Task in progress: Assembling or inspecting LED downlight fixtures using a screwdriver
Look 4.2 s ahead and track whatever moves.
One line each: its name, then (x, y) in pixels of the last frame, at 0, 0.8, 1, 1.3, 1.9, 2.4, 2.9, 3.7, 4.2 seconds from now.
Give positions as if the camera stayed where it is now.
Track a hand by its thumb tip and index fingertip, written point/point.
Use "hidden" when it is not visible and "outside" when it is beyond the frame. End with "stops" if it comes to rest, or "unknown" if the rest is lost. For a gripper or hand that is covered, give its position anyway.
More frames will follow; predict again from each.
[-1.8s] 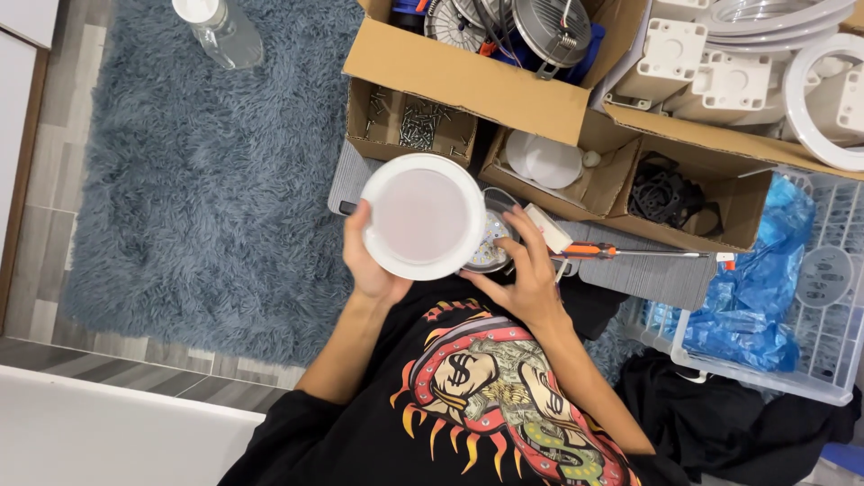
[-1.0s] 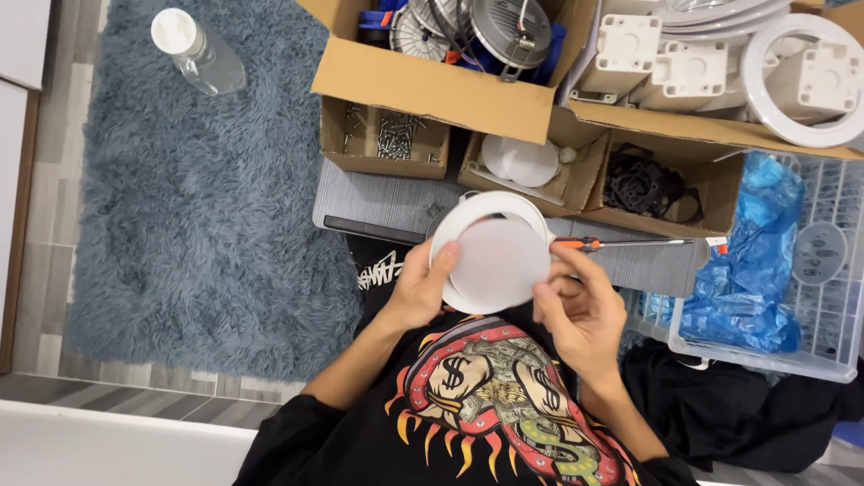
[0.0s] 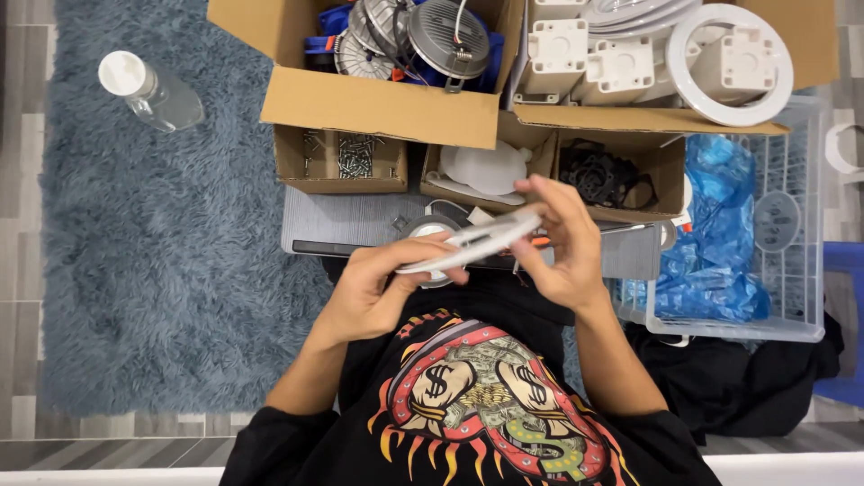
white plastic trim ring: (470, 244) (510, 234) (512, 247) (508, 236) (530, 235) (792, 102) (749, 66) (726, 85) (726, 85)
round gray LED downlight housing with wired driver: (432, 252) (432, 252) (432, 252) (432, 252) (432, 252) (432, 252) (437, 254) (439, 254) (466, 258)
orange-handled screwdriver: (541, 242) (541, 242) (541, 242) (541, 242) (541, 242) (541, 242) (541, 242) (563, 249) (642, 284)
left hand: (432, 270)/(451, 255) (460, 247)/(460, 225) (459, 247)/(458, 233) (457, 237)/(458, 243) (470, 242)/(467, 229) (432, 241)/(431, 237) (421, 249)/(417, 236) (453, 290)/(432, 214) (479, 286)/(459, 225)
right hand: (516, 235)/(531, 182) (551, 244)/(568, 223) (557, 242)/(573, 226) (552, 238)/(569, 229) (573, 259)/(584, 244) (811, 145)/(830, 150) (751, 128)/(759, 109) (547, 259)/(543, 245) (667, 295)/(792, 308)

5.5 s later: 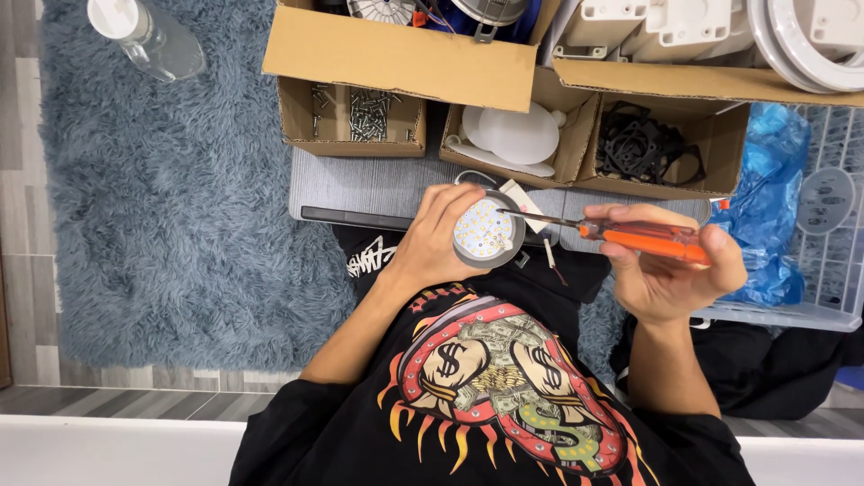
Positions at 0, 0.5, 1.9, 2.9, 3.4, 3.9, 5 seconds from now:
orange-handled screwdriver: (601, 229) (570, 236) (587, 236) (574, 238) (554, 237) (531, 252) (547, 208)
right hand: (611, 251)/(707, 241) (580, 251)/(603, 226) (599, 254)/(696, 232) (573, 248)/(684, 239) (557, 250)/(648, 223) (538, 269)/(606, 236) (553, 223)/(650, 194)

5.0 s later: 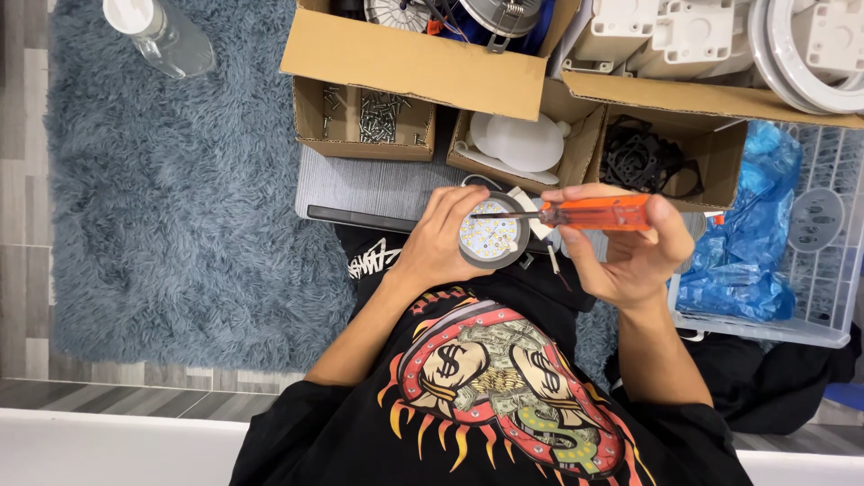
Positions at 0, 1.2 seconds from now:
round gray LED downlight housing with wired driver: (491, 231) (357, 263)
orange-handled screwdriver: (560, 213) (724, 230)
left hand: (503, 257)/(489, 191) (298, 266)/(282, 105)
right hand: (561, 229)/(661, 203) (721, 230)/(761, 211)

